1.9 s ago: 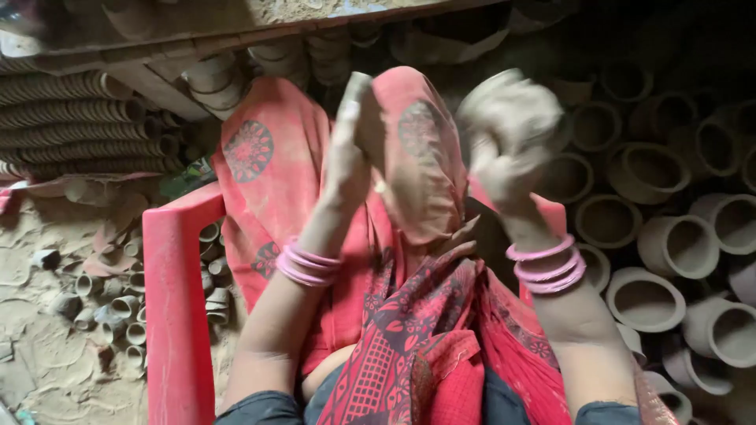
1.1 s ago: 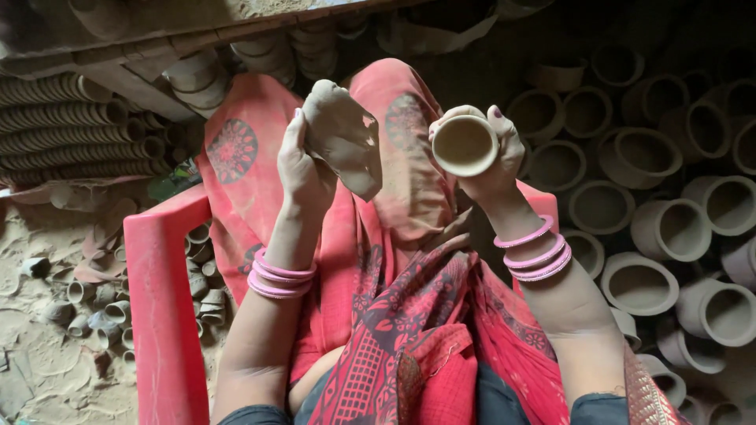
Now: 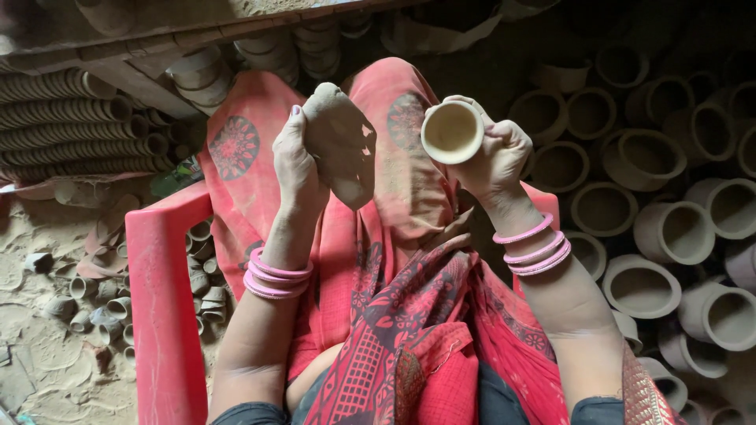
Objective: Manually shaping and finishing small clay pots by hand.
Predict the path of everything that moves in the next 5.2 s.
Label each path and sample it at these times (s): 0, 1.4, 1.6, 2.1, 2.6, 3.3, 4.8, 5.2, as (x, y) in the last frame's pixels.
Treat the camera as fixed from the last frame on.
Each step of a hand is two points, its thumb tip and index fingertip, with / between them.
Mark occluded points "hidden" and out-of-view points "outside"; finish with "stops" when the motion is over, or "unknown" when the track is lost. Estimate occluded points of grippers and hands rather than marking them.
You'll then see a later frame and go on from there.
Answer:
small clay cup: (454, 132) (448, 153) (457, 150) (454, 149) (456, 146) (448, 128) (441, 155) (442, 155)
worn, dusty sanding cloth: (341, 142) (367, 160) (431, 163) (365, 150) (433, 167) (375, 154) (377, 168) (379, 165)
left hand: (292, 111)/(320, 104) (431, 188)/(429, 178) (439, 191)/(457, 174) (411, 162)/(435, 138) (447, 192)/(450, 188) (385, 158)/(406, 112) (444, 200)/(452, 175) (435, 192)/(446, 172)
right hand: (489, 135)/(456, 102) (466, 123)/(434, 133) (454, 134)/(441, 131) (467, 123)/(434, 129) (457, 129)/(438, 133) (489, 106)/(443, 106) (442, 140)/(431, 140) (450, 127)/(428, 137)

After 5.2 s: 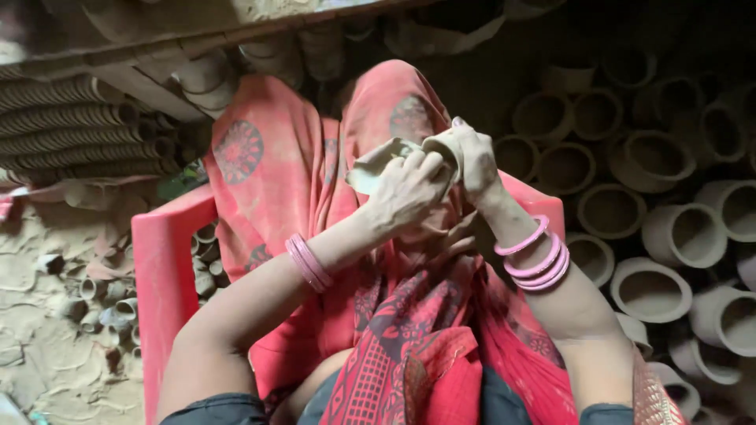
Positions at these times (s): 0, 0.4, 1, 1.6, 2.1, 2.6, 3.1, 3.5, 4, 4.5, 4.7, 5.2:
small clay cup: (446, 156) (451, 151) (442, 146) (449, 159) (487, 118) (486, 98) (416, 153) (424, 123) (380, 149) (421, 120) (391, 133) (396, 132)
worn, dusty sanding cloth: (384, 165) (389, 165) (424, 157) (395, 175) (434, 158) (325, 99) (401, 125) (400, 128) (384, 112) (400, 107) (373, 99) (385, 104)
left hand: (439, 193)/(451, 173) (448, 174)/(463, 153) (441, 172)/(448, 166) (436, 179)/(453, 157) (427, 178)/(459, 143) (317, 109)/(313, 74) (383, 118)/(393, 91) (383, 104)/(399, 85) (377, 100)/(399, 102) (428, 121)/(400, 79) (385, 101)/(391, 80) (390, 106)/(404, 93)
right hand: (454, 127)/(433, 137) (468, 121)/(429, 141) (463, 112)/(426, 143) (463, 120)/(432, 127) (507, 87)/(473, 109) (483, 108)/(508, 78) (437, 139)/(450, 122) (413, 139)/(416, 119) (380, 168)/(396, 133) (426, 137)/(419, 145) (403, 155)/(399, 147) (411, 162)/(408, 149)

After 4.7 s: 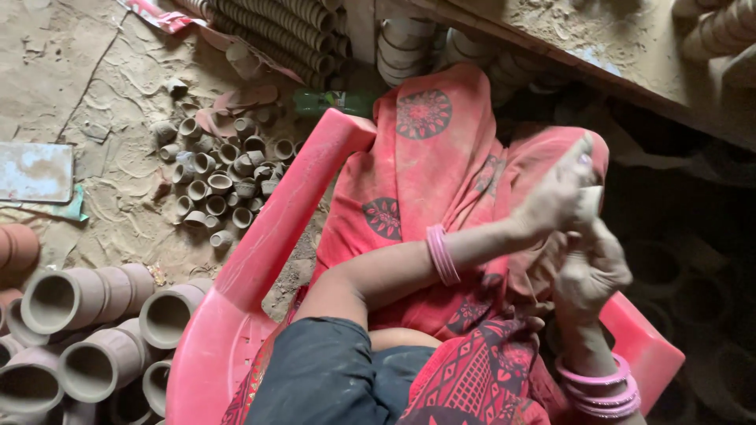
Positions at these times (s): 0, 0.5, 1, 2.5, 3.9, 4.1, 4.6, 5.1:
small clay cup: (587, 205) (604, 209) (599, 213) (586, 217) (559, 223) (595, 235) (595, 227) (586, 225)
worn, dusty sanding cloth: (574, 168) (582, 178) (580, 182) (581, 189) (556, 182) (592, 209) (549, 204) (558, 209)
left hand: (591, 177)/(597, 164) (592, 184)/(603, 181) (589, 183)/(595, 183) (571, 207)/(581, 169) (559, 178)/(573, 159) (581, 245)/(597, 203) (541, 163)/(578, 164) (559, 176)/(599, 180)
right hand: (584, 229)/(583, 219) (596, 239)/(603, 228) (587, 240)/(583, 227) (560, 227)/(559, 239) (564, 245)/(556, 239) (566, 251)/(561, 246) (581, 256)/(597, 233) (575, 256)/(585, 243)

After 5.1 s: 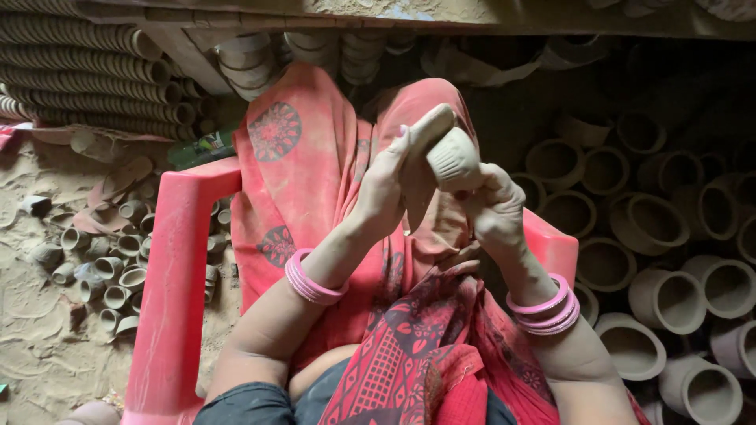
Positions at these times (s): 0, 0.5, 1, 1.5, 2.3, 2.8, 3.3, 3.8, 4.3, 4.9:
small clay cup: (455, 161) (447, 179) (440, 177) (461, 180) (456, 173) (467, 176) hidden hidden hidden hidden
worn, dusty sanding cloth: (419, 159) (438, 135) (454, 147) (446, 139) (449, 148) (455, 155) (434, 146) (398, 165) stops
left hand: (403, 130)/(443, 115) (456, 161)/(467, 108) (431, 135)/(458, 125) (445, 177)/(461, 136) (455, 180)/(455, 141) (459, 197)/(468, 154) (434, 159)/(438, 125) (451, 179)/(453, 138) (451, 189)/(453, 149) (445, 187)/(452, 147)
right hand: (460, 193)/(460, 178) (444, 207)/(440, 196) (446, 205)/(435, 189) (443, 198)/(442, 176) (440, 194)/(435, 172) (451, 193)/(449, 167) (438, 197)/(434, 180) (452, 187)/(448, 171) (453, 185)/(445, 170) (455, 179)/(445, 167)

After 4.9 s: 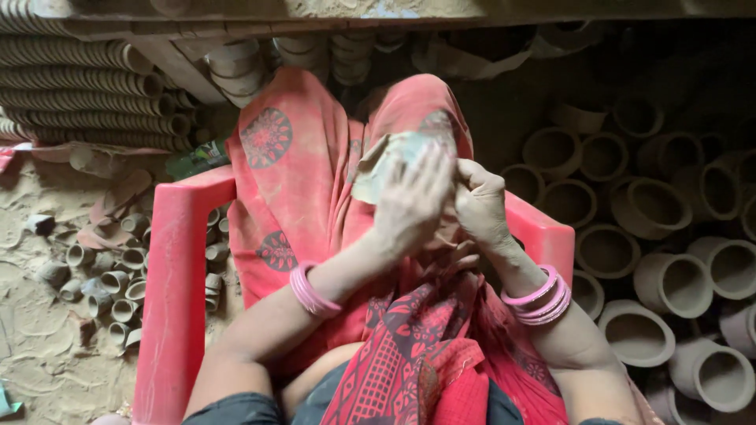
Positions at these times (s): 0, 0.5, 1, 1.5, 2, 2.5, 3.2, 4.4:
small clay cup: hidden (431, 159) (419, 171) (458, 152) (517, 176) (501, 175) (481, 192) (475, 185)
worn, dusty sanding cloth: (392, 163) (388, 150) (403, 143) (379, 157) (387, 156) (400, 164) (461, 201) (457, 186)
left hand: (437, 183)/(441, 142) (376, 130)/(399, 121) (385, 131)/(420, 128) (333, 116)/(377, 105) (370, 141)/(383, 113) (395, 165)/(403, 140) (479, 241)/(482, 213) (471, 221)/(482, 196)
right hand: (447, 173)/(437, 162) (447, 181)/(437, 166) (412, 192)/(444, 139) (441, 187)/(465, 135) (545, 144)/(481, 167) (530, 132)/(481, 162) (478, 162)/(460, 157) (495, 153)/(464, 162)

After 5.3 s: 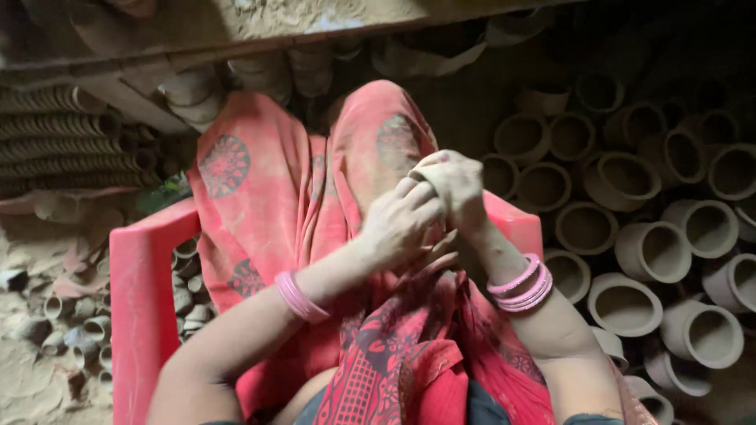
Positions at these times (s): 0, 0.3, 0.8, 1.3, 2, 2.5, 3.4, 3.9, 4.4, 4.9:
small clay cup: (431, 185) (413, 175) (433, 178) (437, 172) (444, 168) (422, 179) (518, 111) (400, 155) (474, 158) (466, 158)
worn, dusty sanding cloth: (402, 179) (398, 178) (412, 190) (384, 180) (341, 166) (360, 213) (323, 110) (387, 129) (327, 145) (320, 157)
left hand: (437, 210)/(435, 199) (421, 198)/(437, 187) (431, 198)/(437, 195) (432, 191)/(441, 177) (347, 168)/(356, 148) (427, 220)/(430, 202) (337, 114)/(335, 77) (294, 109)/(308, 79) (289, 129)/(324, 117) (270, 137)/(303, 118)
right hand: (440, 164)/(419, 159) (438, 145)/(406, 158) (434, 148)/(409, 158) (443, 154)/(419, 150) (467, 132)/(430, 156) (443, 149)/(413, 160) (506, 111)/(515, 107) (425, 163)/(439, 133) (501, 126)/(442, 158) (510, 128)/(465, 142)

